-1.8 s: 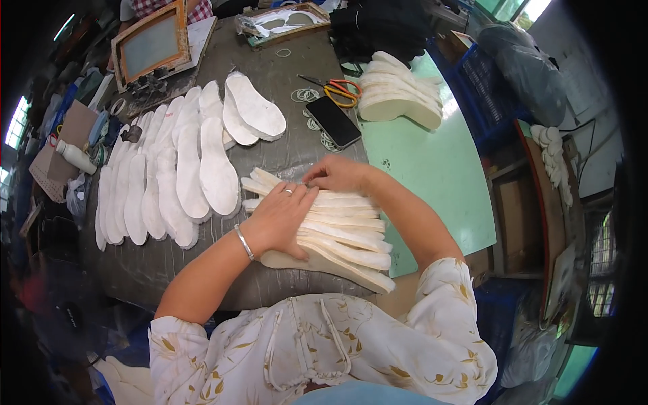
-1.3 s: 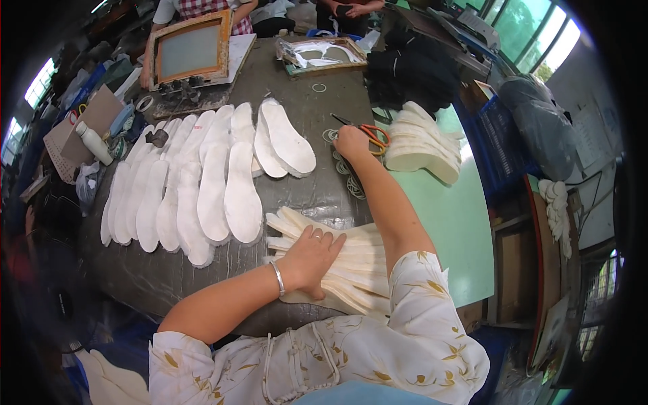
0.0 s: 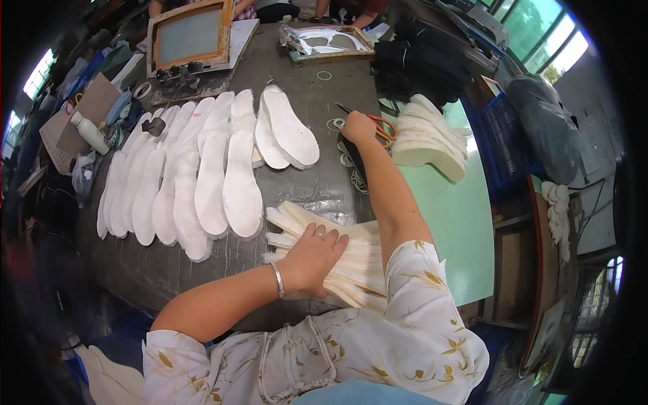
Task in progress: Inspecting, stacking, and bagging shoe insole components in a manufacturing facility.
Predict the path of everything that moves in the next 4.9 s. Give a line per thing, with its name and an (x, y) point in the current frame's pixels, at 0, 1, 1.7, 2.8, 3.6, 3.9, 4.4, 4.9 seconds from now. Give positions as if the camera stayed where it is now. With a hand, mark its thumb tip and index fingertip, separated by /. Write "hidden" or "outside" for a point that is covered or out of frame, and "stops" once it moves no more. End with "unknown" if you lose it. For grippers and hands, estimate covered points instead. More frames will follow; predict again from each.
stack of cream fleece insoles: (342, 258) (342, 258) (333, 260) (328, 282) (321, 272) (324, 277) stops
white rubber band: hidden (336, 115) (388, 144) (400, 268) (384, 216) (389, 223) (411, 252) (394, 252)
left hand: (320, 292)/(341, 238) (322, 288)/(342, 235) (317, 289)/(337, 230) (310, 268)/(317, 245) (245, 228)/(263, 202) (274, 225)/(281, 211) (285, 274)/(297, 226) (277, 283)/(283, 224)
right hand: (344, 126)/(350, 123) (338, 104)/(335, 108) (394, 145)/(390, 148) (403, 275)/(401, 269) (384, 220)/(379, 218) (389, 227)/(384, 226) (412, 257)/(409, 255) (396, 263)/(397, 259)

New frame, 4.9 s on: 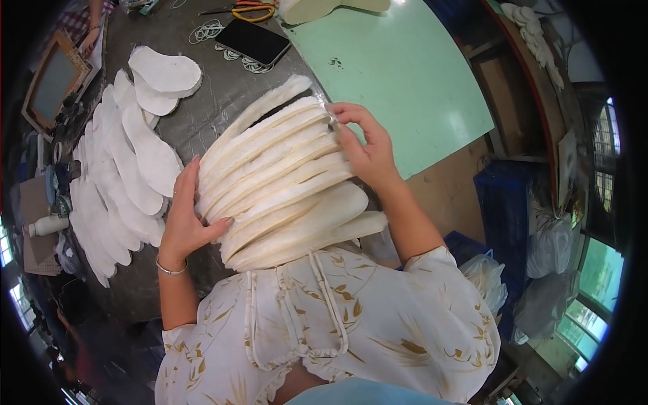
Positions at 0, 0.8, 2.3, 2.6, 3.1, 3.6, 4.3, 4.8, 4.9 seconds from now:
stack of cream fleece insoles: (283, 182) (285, 183) (273, 183) (274, 177) (273, 173) (260, 174) (259, 163) (228, 156) (197, 150)
white rubber band: (332, 117) hidden hidden hidden hidden hidden hidden (351, 173) (351, 153)
left hand: (227, 221)/(197, 159) (243, 233)/(218, 173) (277, 244)/(234, 166) (260, 206)/(217, 136) (259, 187)/(259, 145) (267, 202)/(229, 142) (260, 200)/(211, 136) (229, 185)/(202, 129) (203, 187)/(192, 135)
right hand: (343, 130)/(341, 124) (367, 229)/(377, 224) (342, 201)/(342, 188) (308, 225)/(286, 195) (299, 204)/(272, 180) (285, 197)/(267, 164) (273, 199)/(258, 159) (344, 177)/(340, 156) (347, 161)/(343, 144)

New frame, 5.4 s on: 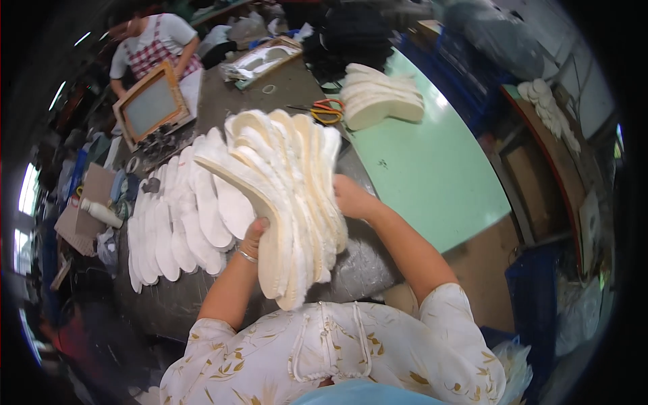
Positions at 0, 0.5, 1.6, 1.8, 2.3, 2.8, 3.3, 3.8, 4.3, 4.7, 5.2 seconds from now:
stack of cream fleece insoles: (289, 197) (290, 190) (276, 202) (298, 214) (352, 220) (340, 209) (325, 198) (318, 194) (301, 187) (266, 191) (243, 186)
white rubber band: hidden hidden (340, 178) (352, 157) (398, 226) (360, 225) hidden hidden hidden hidden hidden
left hand: (265, 221)/(296, 205) (273, 210)/(296, 200) (252, 231)/(275, 203) (276, 250)/(293, 206) (332, 231)/(337, 175) (328, 212)/(330, 174) (312, 204)/(318, 156) (310, 199)/(311, 155) (296, 202)/(299, 156) (262, 207)/(256, 162) (245, 205)/(239, 161)
right hand: (316, 200)/(307, 187) (317, 186)/(313, 172) (347, 155)/(342, 153) (357, 134)/(348, 127) (415, 236)/(382, 212) (381, 244)/(380, 239) (372, 246)/(371, 242) (408, 355)/(411, 351) (400, 366)/(412, 364) (408, 327)/(422, 324) (426, 343)/(424, 348)

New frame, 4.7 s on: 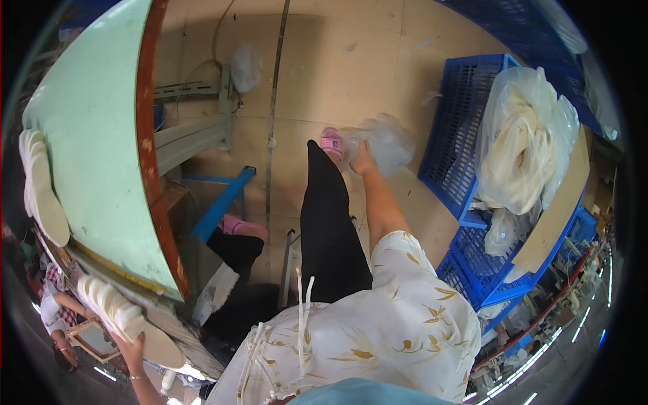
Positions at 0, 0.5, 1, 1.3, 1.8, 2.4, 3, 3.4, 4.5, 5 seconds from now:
stack of cream fleece insoles: (130, 322) (130, 332) (134, 308) (130, 297) (102, 361) (211, 386) (294, 259) (291, 217) (288, 87) (314, 226)
clear plastic bag: (383, 145) (379, 158) (415, 33) (391, 137) (421, 252) (376, 168) (343, 318) (300, 234) (399, 186) (329, 191)
left hand: (139, 336)/(112, 326) (141, 338)/(115, 329) (141, 313)/(112, 299) (135, 313)/(109, 300) (105, 378)/(95, 354) (207, 404)/(192, 361) (295, 287)/(272, 220) (288, 233)/(291, 199) (238, 175)/(232, 162) (228, 221)/(219, 198)
right hand: (349, 164)/(362, 140) (390, 152)/(398, 156) (424, 156)/(429, 153) (482, 176)/(471, 163) (498, 364)/(502, 356) (471, 186)/(459, 123) outside (371, 342)/(378, 318) (548, 338)/(544, 316) (468, 180)/(455, 174)

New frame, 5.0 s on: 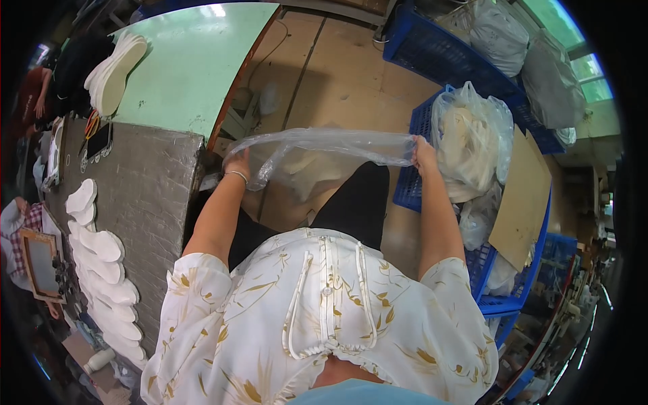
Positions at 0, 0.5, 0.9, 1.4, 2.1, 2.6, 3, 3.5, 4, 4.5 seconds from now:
stack of cream fleece insoles: (309, 172) (299, 183) hidden hidden hidden hidden hidden hidden hidden hidden
banded bundle of cream insoles: (114, 73) (114, 73) (114, 73) (114, 73) (150, 76) (210, 66) (294, 96) (317, 170) (333, 154) (302, 144)
clear plastic bag: (322, 160) (313, 158) (291, 157) (261, 116) (276, 112) (277, 159) (284, 183) (319, 141) (319, 138) (294, 148)
left hand: (241, 167)/(240, 149) (264, 210)/(263, 199) (259, 217)/(265, 213) (271, 200)/(268, 203) (243, 179)/(235, 184) (261, 207)/(262, 212) (268, 178)/(272, 187) (262, 156)/(270, 159) (257, 137)/(266, 131) (228, 139)/(236, 136)
right hand: (416, 134)/(409, 137) (409, 118)/(406, 126) (394, 93)/(411, 90) (142, 74)/(115, 55) (170, 72)/(150, 54) (227, 64)/(223, 37) (307, 112)/(296, 114) (325, 167)/(310, 172) (335, 150)/(324, 155) (353, 157)/(373, 149)

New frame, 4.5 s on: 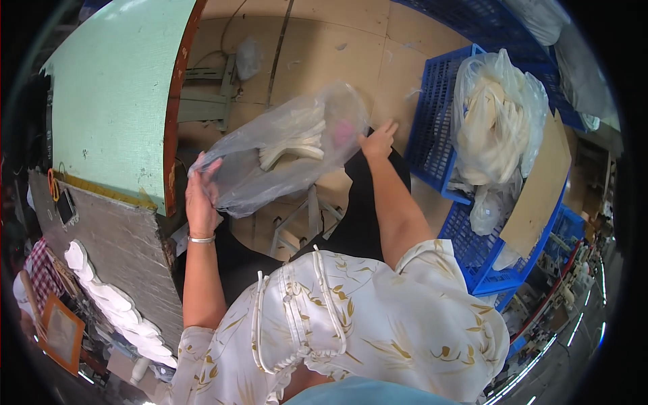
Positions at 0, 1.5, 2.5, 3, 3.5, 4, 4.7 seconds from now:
banded bundle of cream insoles: (294, 140) (379, 80) (277, 80) (258, 99) hidden hidden hidden
clear plastic bag: (283, 150) (381, 91) (287, 77) (252, 82) stops
left hand: (195, 170)/(206, 154) (295, 43)/(304, 54) (215, 53)/(188, 33) (241, 254)/(225, 241) (268, 264)/(281, 262) (281, 249)/(279, 241) (156, 294)/(165, 302)
right hand: (361, 135)/(386, 123) (427, 133)/(423, 132) (352, 94)/(348, 91) (336, 130)/(341, 118) (152, 249)/(126, 228) (401, 155)/(405, 145) (322, 143)/(325, 136)

